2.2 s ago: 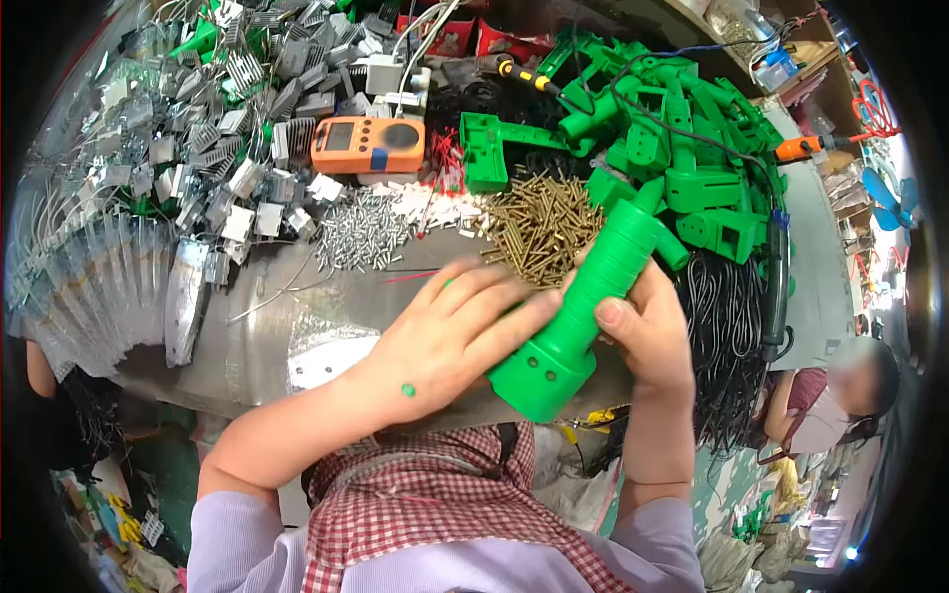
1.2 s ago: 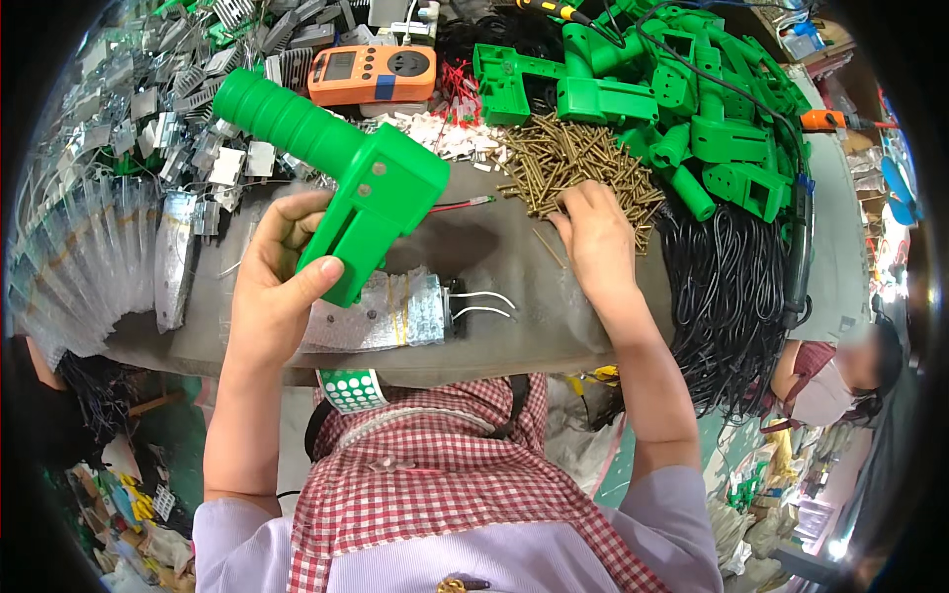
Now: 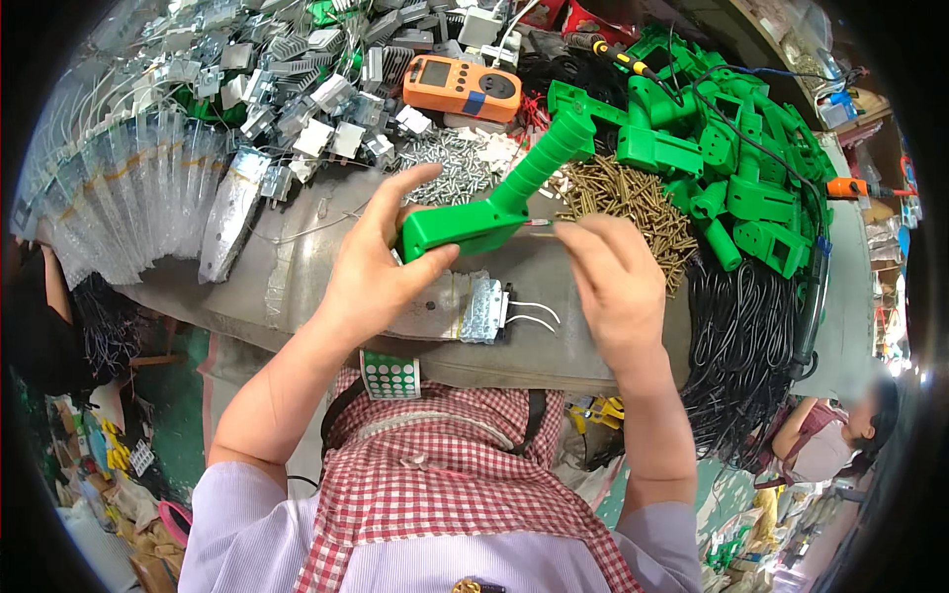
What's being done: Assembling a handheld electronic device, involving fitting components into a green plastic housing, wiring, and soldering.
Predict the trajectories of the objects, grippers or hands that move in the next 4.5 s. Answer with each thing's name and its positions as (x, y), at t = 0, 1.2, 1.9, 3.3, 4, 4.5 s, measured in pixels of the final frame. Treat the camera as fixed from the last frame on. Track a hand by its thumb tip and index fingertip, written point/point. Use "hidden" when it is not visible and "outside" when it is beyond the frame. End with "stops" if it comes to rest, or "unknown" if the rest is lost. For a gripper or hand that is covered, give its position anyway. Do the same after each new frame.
green plastic pistol-shaped housing half: (497, 211) (555, 220) (540, 291) (519, 304) (532, 327) (515, 329)
bubble-wrapped metal heating plate with white leads: (445, 308) (445, 308) (445, 308) (369, 291) (373, 294) (363, 296)
long brass screw: hidden (608, 234) (517, 356) (551, 353) stops
black electric screwdriver: (808, 308) (808, 308) (808, 308) (808, 308) (715, 310) (663, 342)
left hand: (447, 254)/(430, 169) (488, 247)/(481, 161) (520, 227)/(516, 163) (474, 339)/(481, 276) (481, 359)/(495, 295) (474, 359)/(485, 297)
right hand: (579, 250)/(579, 231) (627, 232)/(613, 206) (617, 308)/(595, 263) (747, 281)/(757, 260) (757, 303)/(740, 266) (717, 328)/(701, 297)

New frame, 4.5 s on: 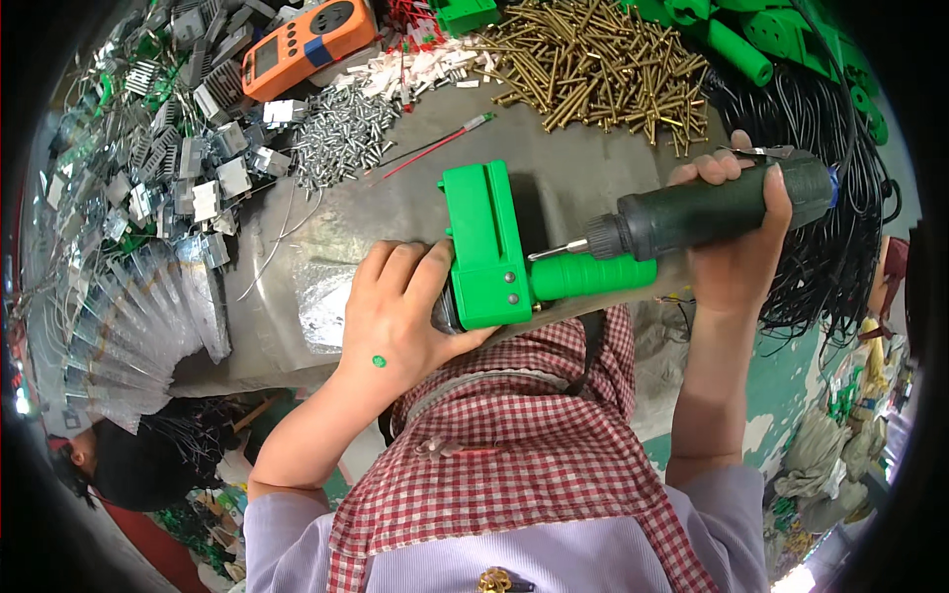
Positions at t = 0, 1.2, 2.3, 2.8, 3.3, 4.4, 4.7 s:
green plastic pistol-shaped housing half: (507, 264) (501, 265) (508, 259) (500, 244) (499, 244) (498, 240) (516, 232)
bubble-wrapped metal heating plate with white leads: (334, 307) (330, 307) (338, 306) (344, 311) (358, 293) (347, 309) (354, 292)
long brass screw: (537, 308) (537, 308) (537, 308) (537, 308) (532, 284) hidden hidden
black electric screwdriver: (709, 211) (704, 220) (697, 215) (697, 195) (715, 237) (698, 254) (713, 253)
left hand: (477, 316)/(450, 247) (474, 316)/(444, 249) (481, 320)/(452, 245) (494, 315)/(445, 242) (465, 296)/(443, 236) (471, 302)/(449, 230) (480, 293)/(456, 223)
right hand: (776, 176)/(738, 133) (780, 192)/(741, 142) (765, 188)/(734, 150) (773, 169)/(742, 132) (791, 212)/(758, 157) (774, 240)/(750, 196) (790, 238)/(762, 194)

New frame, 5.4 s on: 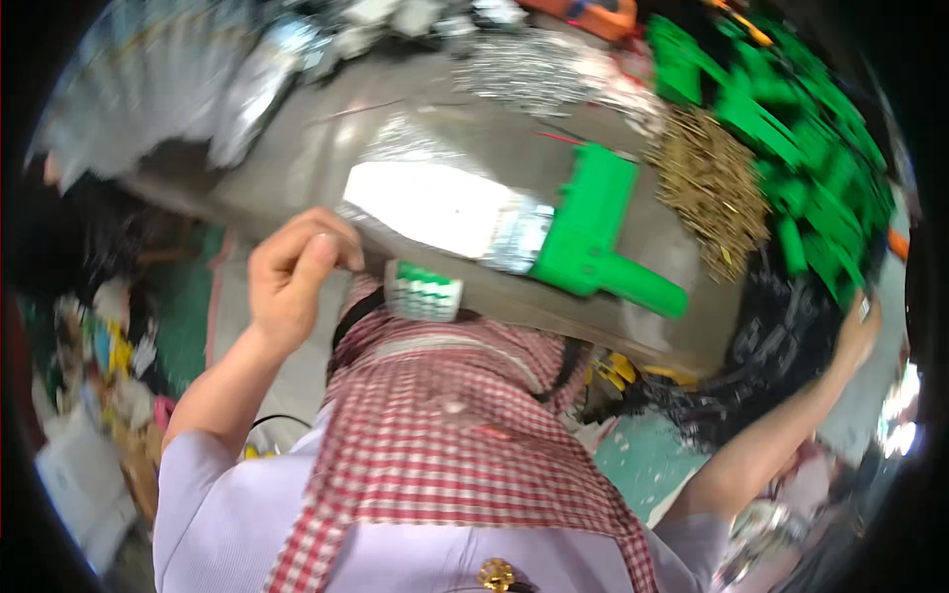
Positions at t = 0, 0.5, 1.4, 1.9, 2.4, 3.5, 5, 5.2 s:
green plastic pistol-shaped housing half: (596, 240) (596, 240) (596, 240) (596, 240) (567, 229) (541, 263) (556, 275) (546, 271)
bubble-wrapped metal heating plate with white leads: (442, 211) (442, 211) (442, 211) (442, 211) (457, 213) (398, 192) (407, 191) (403, 187)
sheet of round green stickers: (424, 291) (394, 299) (400, 304) (396, 301) (412, 308) stops
indicator light with red and black wires: (560, 138) (560, 138) (560, 138) (560, 138) (560, 138) hidden (648, 248) (593, 248)
left hand: (347, 243)/(359, 259) (406, 301)/(409, 293) (386, 299)/(388, 287) (390, 301)/(396, 286) (448, 230)/(484, 177) (556, 187)/(551, 176) (547, 255)/(549, 231) (539, 227)/(538, 216)
right hand: (849, 277)/(860, 275) (438, 297)/(433, 280) (439, 285)/(448, 274) (426, 296)/(427, 283) (606, 221)/(615, 216) (600, 109)/(608, 108) (611, 242)/(612, 225) (585, 259)/(589, 244)

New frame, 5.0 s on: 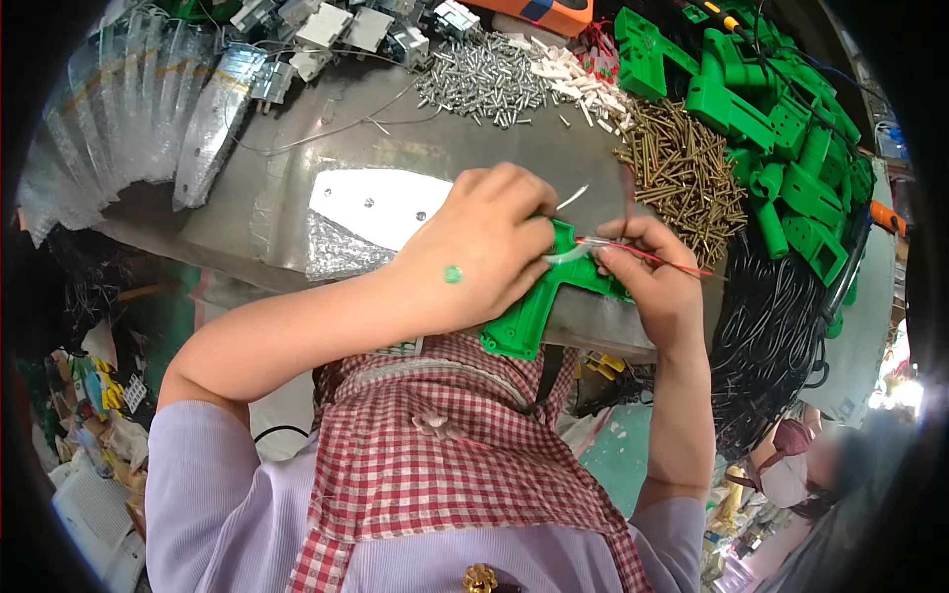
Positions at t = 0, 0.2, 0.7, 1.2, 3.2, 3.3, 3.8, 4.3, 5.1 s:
green plastic pistol-shaped housing half: (546, 289) (535, 287) (530, 300) (533, 285) (536, 306) (531, 304) (533, 288) (530, 291) (533, 284)
indicator light with red and black wires: (641, 255) (582, 259) (555, 270) (552, 265) (566, 210) (574, 197) (559, 236) (560, 246) (556, 223)
left hand: (536, 269)/(536, 245) (526, 242)/(525, 231) (537, 249)/(533, 233) (534, 243)/(526, 228) (546, 251)/(542, 228) (543, 249)/(541, 225) (516, 276)/(534, 210) (531, 269)/(555, 204) (530, 221)/(546, 201)
right hand: (602, 250)/(602, 232) (575, 269)/(579, 253) (566, 281)/(567, 266) (613, 253)/(603, 231) (572, 248)/(575, 233) (569, 249)/(569, 233) (563, 275)/(577, 261) (552, 272)/(560, 263) (568, 259)/(566, 244)

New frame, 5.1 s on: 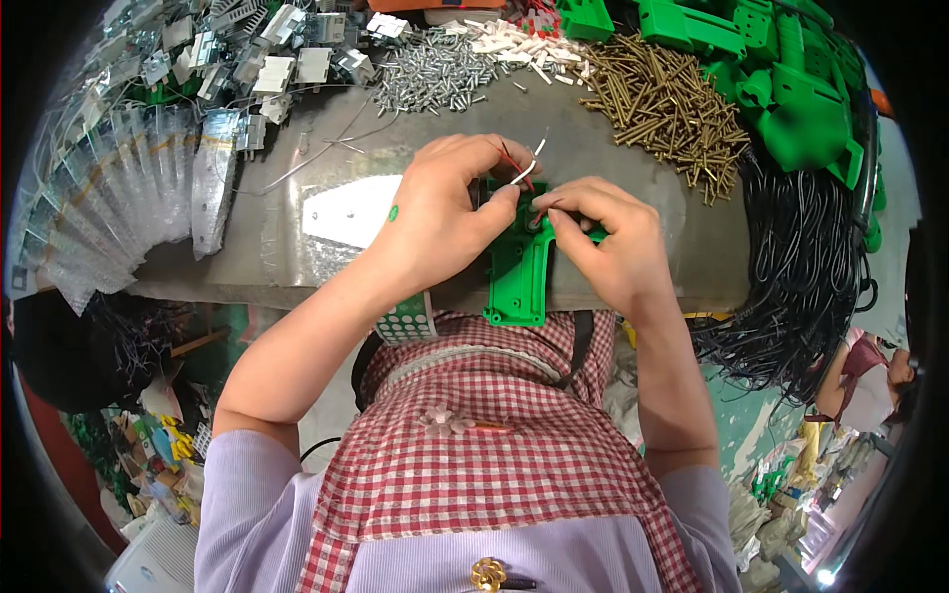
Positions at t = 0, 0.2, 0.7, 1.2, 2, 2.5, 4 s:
bubble-wrapped metal heating plate with white leads: (360, 216) (359, 214) (361, 214) (359, 221) (400, 235) stops
indicator light with red and black wires: (526, 185) (529, 192) (526, 176) (526, 188) (524, 169) (513, 172) (488, 172)
left hand: (505, 192)/(517, 168) (510, 194)/(519, 170) (504, 193)/(512, 171) (502, 198)/(498, 179) (506, 161)/(512, 156) (510, 154)/(509, 151) (447, 167)/(480, 143)
right hand: (554, 219)/(549, 204) (545, 217)/(549, 202) (553, 208)/(555, 193) (552, 221)/(558, 192) (517, 187)/(528, 182) (517, 180)/(527, 184) (496, 184)/(487, 179)

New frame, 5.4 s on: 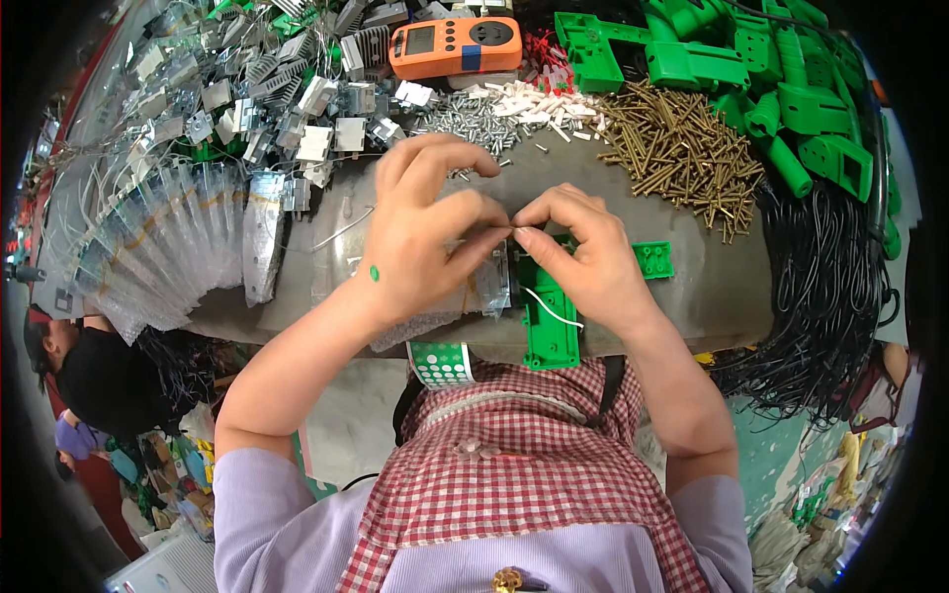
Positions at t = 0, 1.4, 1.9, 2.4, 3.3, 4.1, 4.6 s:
indicator light with red and black wires: (515, 230) (549, 236) (515, 242) (507, 229) (492, 230) (537, 270) (537, 270)
small white insulating sleeve: hidden hidden hidden (475, 228) (476, 231) (509, 243) (509, 243)
bundled black power cord: hidden hidden hidden hidden hidden (843, 284) (873, 310)
left hand: (497, 224)/(484, 210) (514, 190)/(500, 184) (505, 156)/(503, 144) (468, 235)/(466, 219) (468, 228)/(463, 221) (513, 300)/(513, 190) (682, 388)/(705, 348)
right hand: (522, 240)/(526, 233) (525, 233)/(538, 232) (523, 257)/(528, 247) (523, 243)/(535, 240) (497, 243)/(502, 229) (871, 239)/(854, 243) (902, 297)/(896, 295)

